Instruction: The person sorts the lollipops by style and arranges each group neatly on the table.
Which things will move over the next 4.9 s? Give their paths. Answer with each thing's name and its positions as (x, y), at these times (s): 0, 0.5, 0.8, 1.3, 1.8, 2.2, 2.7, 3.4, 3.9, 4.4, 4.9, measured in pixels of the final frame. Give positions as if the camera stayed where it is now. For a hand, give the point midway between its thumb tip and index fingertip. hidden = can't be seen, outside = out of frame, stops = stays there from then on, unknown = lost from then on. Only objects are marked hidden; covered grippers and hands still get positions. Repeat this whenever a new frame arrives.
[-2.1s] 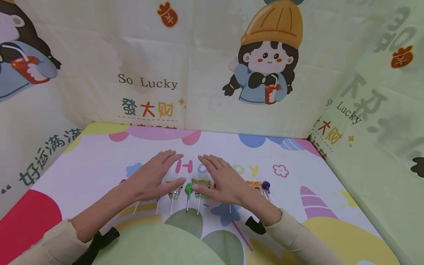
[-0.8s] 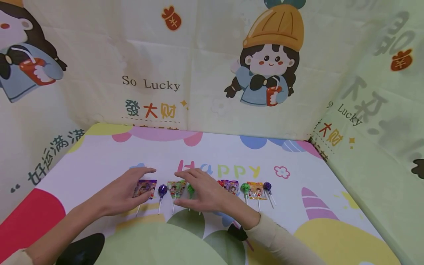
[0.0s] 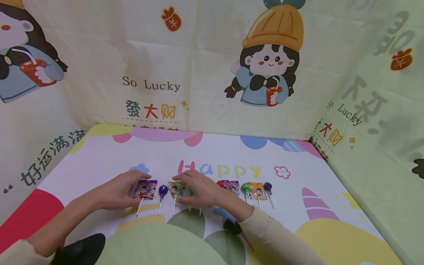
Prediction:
purple flat-packet lollipop: (145, 190) (145, 190) (146, 190) (146, 190) (151, 182) (155, 175) (159, 164) (162, 156) stops
green flat-packet lollipop: (176, 191) (176, 191) (177, 191) (177, 192) (178, 192) (177, 192) (177, 192) (177, 193) (177, 193) (176, 192) (177, 180)
left hand: (145, 193) (145, 196) (144, 196) (144, 195) (149, 188) (153, 179) (158, 167) (161, 159) stops
right hand: (173, 192) (174, 194) (174, 195) (174, 195) (175, 196) (174, 195) (173, 196) (174, 196) (173, 196) (174, 195) (174, 183)

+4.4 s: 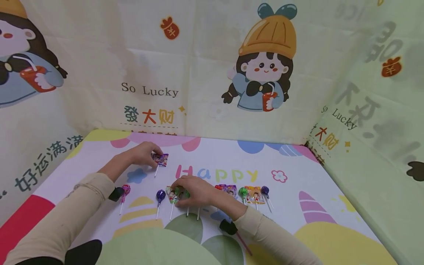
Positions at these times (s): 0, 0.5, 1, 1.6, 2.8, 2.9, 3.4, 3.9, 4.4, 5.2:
green flat-packet lollipop: (174, 196) (175, 184) (177, 170) (176, 161) stops
right hand: (172, 199) (172, 187) (174, 172) (173, 163) (172, 163) (172, 163) (175, 162) (181, 164) (188, 174) (198, 194)

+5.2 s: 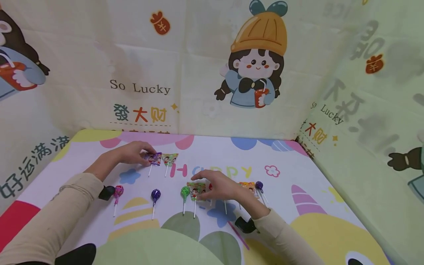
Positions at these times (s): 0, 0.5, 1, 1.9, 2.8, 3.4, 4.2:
green flat-packet lollipop: (197, 191) (198, 192) (197, 192) (198, 192) (198, 192) (199, 187) (192, 166)
right hand: (193, 191) (193, 197) (193, 196) (193, 195) (194, 196) (195, 190) (189, 168)

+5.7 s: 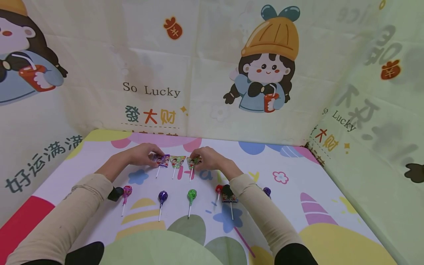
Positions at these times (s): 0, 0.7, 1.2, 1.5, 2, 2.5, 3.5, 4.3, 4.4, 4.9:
right hand: (191, 164) (193, 164) (198, 165) (201, 168) (206, 173) (213, 178) (229, 194) stops

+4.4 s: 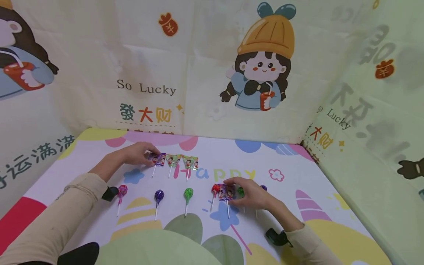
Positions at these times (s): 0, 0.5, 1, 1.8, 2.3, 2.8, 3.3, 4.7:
purple flat-packet lollipop: (227, 193) (227, 193) (227, 190) (225, 179) (218, 171) (213, 166) (208, 164) (207, 165)
right hand: (226, 195) (226, 195) (227, 192) (225, 180) (216, 174) (211, 168) (207, 165) (206, 167)

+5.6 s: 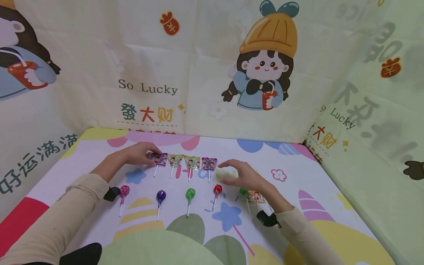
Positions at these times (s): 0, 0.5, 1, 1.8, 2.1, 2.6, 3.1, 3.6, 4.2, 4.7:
right hand: (219, 176) (224, 181) (232, 183) (247, 191) (250, 194) (253, 198) stops

